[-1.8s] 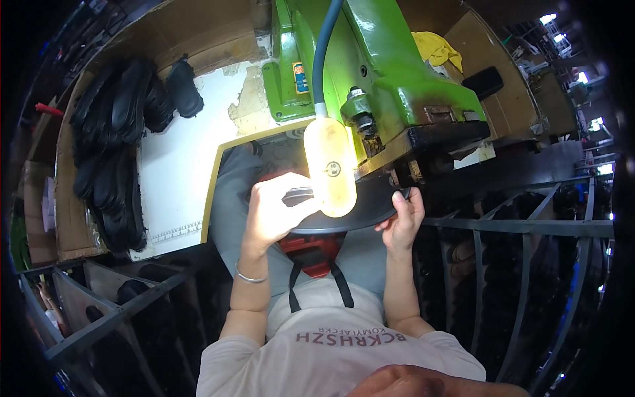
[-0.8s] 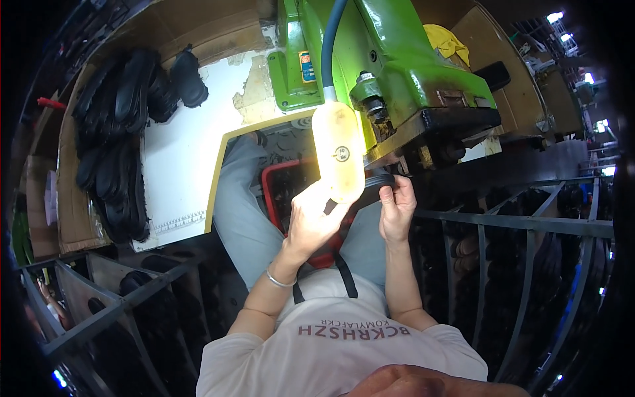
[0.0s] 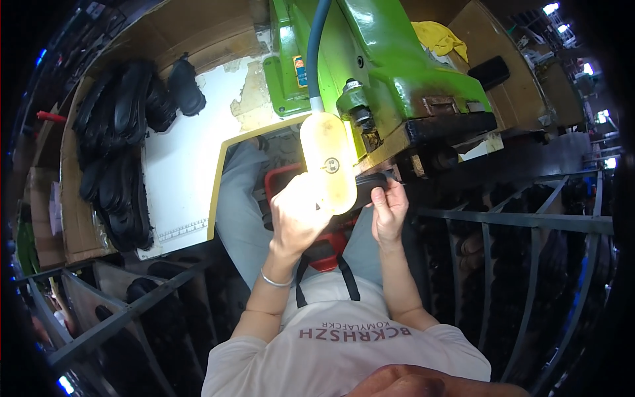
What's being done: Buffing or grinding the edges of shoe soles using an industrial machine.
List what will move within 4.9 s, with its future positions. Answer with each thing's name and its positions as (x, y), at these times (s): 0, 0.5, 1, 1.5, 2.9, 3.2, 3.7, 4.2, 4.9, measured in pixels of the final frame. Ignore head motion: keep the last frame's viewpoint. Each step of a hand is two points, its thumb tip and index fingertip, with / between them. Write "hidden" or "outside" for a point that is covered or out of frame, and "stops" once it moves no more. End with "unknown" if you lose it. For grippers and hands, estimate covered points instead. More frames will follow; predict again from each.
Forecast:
black shoe sole: (349, 193) (334, 224) (335, 216) (429, 172) (472, 111) (456, 89) (457, 83) hidden hidden
black shoe sole: (186, 85) (186, 85) (186, 85) (186, 85) (186, 85) (186, 85) (186, 85) (179, 86) (284, 217)
left hand: (341, 196)/(333, 187) (308, 208)/(297, 189) (302, 200)/(283, 175) (382, 208)/(383, 195) (308, 211)/(307, 206) (305, 212)/(303, 205) (258, 162)/(255, 155) (207, 104)/(193, 107) (281, 225)/(251, 191)
right hand: (376, 188)/(377, 180) (339, 209)/(351, 194) (347, 243)/(348, 231) (412, 212)/(411, 206) (470, 124)/(477, 122) (460, 97)/(464, 103) (458, 104)/(462, 106) (405, 153)/(410, 142) (369, 196)/(338, 193)

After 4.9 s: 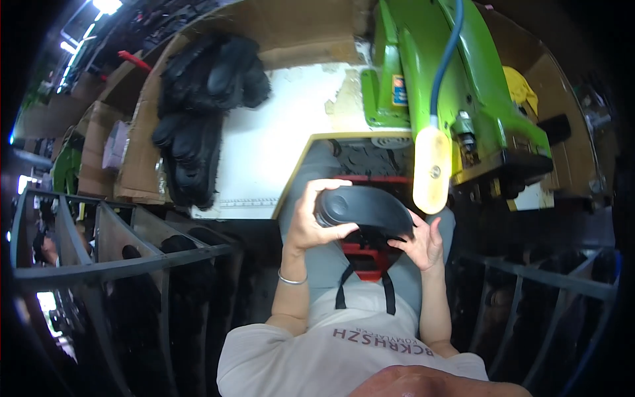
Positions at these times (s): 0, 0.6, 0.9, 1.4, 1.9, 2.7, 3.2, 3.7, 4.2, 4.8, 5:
black shoe sole: (365, 210) (432, 235) (439, 239) (446, 213) (414, 210) (441, 234) (428, 233) (441, 236) (459, 218) (417, 204) (436, 209)
left hand: (353, 220)/(337, 182) (430, 216)/(424, 219) (419, 222)/(419, 214) (412, 218)/(411, 206) (358, 235)/(359, 226) (409, 224)/(408, 210) (416, 217)/(414, 203) (419, 219)/(416, 209) (418, 220)/(416, 204) (361, 214)/(358, 200) (393, 216)/(391, 206)
right hand: (431, 219)/(404, 210) (384, 274)/(391, 247) (425, 281)/(432, 260) (480, 217)/(486, 206) (437, 212)/(446, 194) (447, 273)/(449, 262) (405, 282)/(407, 265) (442, 277)/(446, 262) (497, 211)/(497, 202) (450, 205)/(457, 184) (478, 200)/(484, 181)

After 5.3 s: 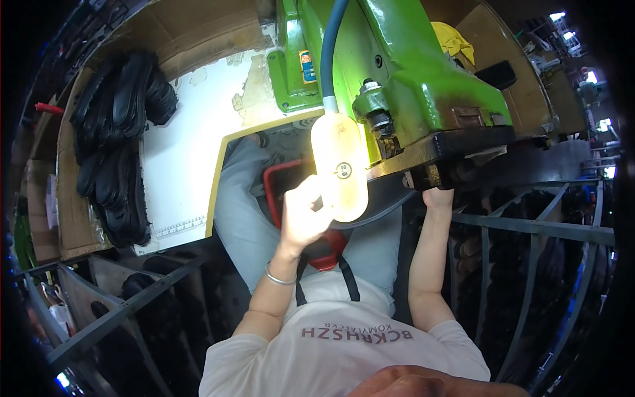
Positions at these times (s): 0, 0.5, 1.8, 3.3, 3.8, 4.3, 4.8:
black shoe sole: (371, 200) (375, 195) (328, 211) (352, 231) (365, 220) (477, 123) hidden
left hand: (334, 197)/(334, 189) (334, 197)/(330, 185) (314, 205)/(283, 191) (343, 211)/(337, 203) (355, 217)/(351, 204) (293, 287)/(277, 293) (325, 324)/(316, 335)
right hand: (424, 160)/(424, 142) (416, 175)/(420, 160) (371, 192)/(378, 164) (355, 197)/(372, 188) (393, 199)/(400, 187) (469, 131)/(486, 137) (468, 150)/(473, 143)

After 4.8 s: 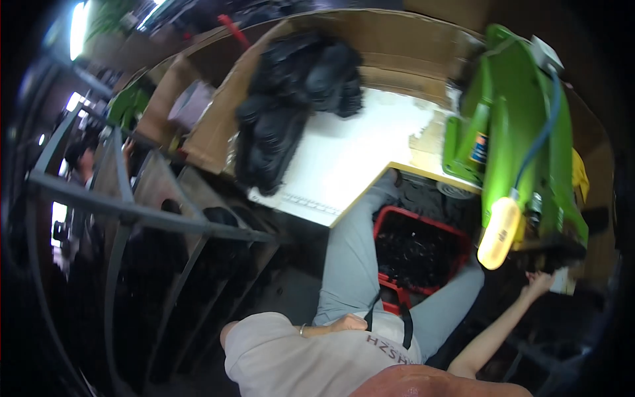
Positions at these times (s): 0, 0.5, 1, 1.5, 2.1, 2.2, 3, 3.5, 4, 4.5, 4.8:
black shoe sole: (293, 50) (293, 50) (273, 49) (313, 97) (438, 287) (449, 285) (475, 284) (442, 266) (459, 272) (439, 276) (448, 281)
left hand: (354, 358)/(340, 362) (310, 203)/(304, 209) (276, 62)/(261, 59) (301, 133)/(288, 132) (444, 271)/(446, 259) (465, 272)/(463, 270) (450, 263)/(452, 255) (400, 255)/(403, 245) (436, 272)/(441, 257) (408, 285)/(409, 274) (452, 268)/(452, 258)
right hand: (542, 267)/(549, 263) (533, 261)/(535, 260) (502, 278)/(507, 276) (471, 268)/(474, 262) (421, 309)/(431, 288) (413, 312)/(425, 289) (500, 293)/(511, 282) (478, 272)/(491, 256) (492, 269)/(500, 261) (466, 258)/(477, 243) (463, 272)/(474, 260)

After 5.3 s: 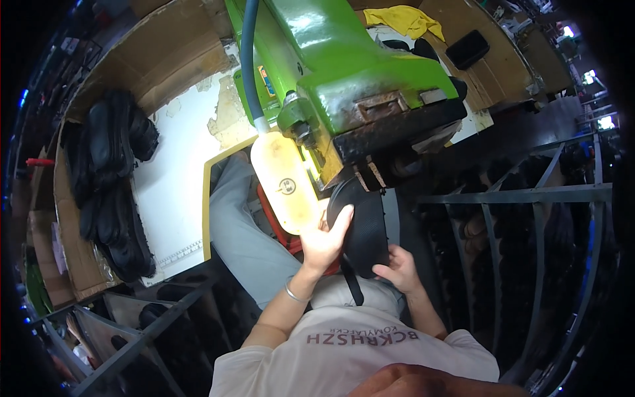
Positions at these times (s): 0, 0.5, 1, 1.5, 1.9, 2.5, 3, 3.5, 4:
black shoe sole: (361, 226) (347, 233) (343, 235) (348, 230) (343, 224) (331, 233) (361, 221) (373, 201) (373, 196)
left hand: (349, 208)/(344, 201) (331, 219)/(325, 210) (324, 217)/(317, 207) (337, 205)/(330, 198) (333, 207)/(328, 204) (317, 207)/(317, 199) (334, 207)/(329, 200) (328, 205)/(318, 189) (326, 210)/(317, 196)
right hand: (374, 268)/(375, 254) (357, 273)/(353, 258) (353, 276)/(348, 261) (342, 277)/(335, 266) (356, 246)/(352, 226) (347, 186)/(359, 170) (375, 256)/(374, 239) (417, 172)/(419, 159) (418, 154)/(420, 144)

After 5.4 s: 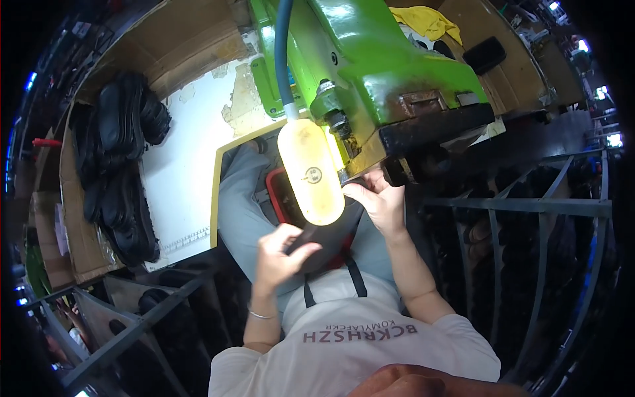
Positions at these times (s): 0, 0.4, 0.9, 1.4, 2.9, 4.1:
black shoe sole: (330, 231) (351, 214) (343, 227) (505, 108) hidden hidden
stack of black shoe soles: (121, 113) (121, 113) (121, 113) (121, 113) (191, 84) (207, 77)
left hand: (312, 239)/(299, 232) (356, 203)/(352, 187) (324, 211)/(314, 196) (279, 191)/(278, 183) (199, 116)/(174, 97) (164, 99)/(158, 99)
right hand: (350, 185)/(354, 162) (374, 188)/(391, 175) (344, 204)/(358, 187) (500, 135)/(515, 133) (407, 148)/(414, 140) (381, 178)/(383, 172)

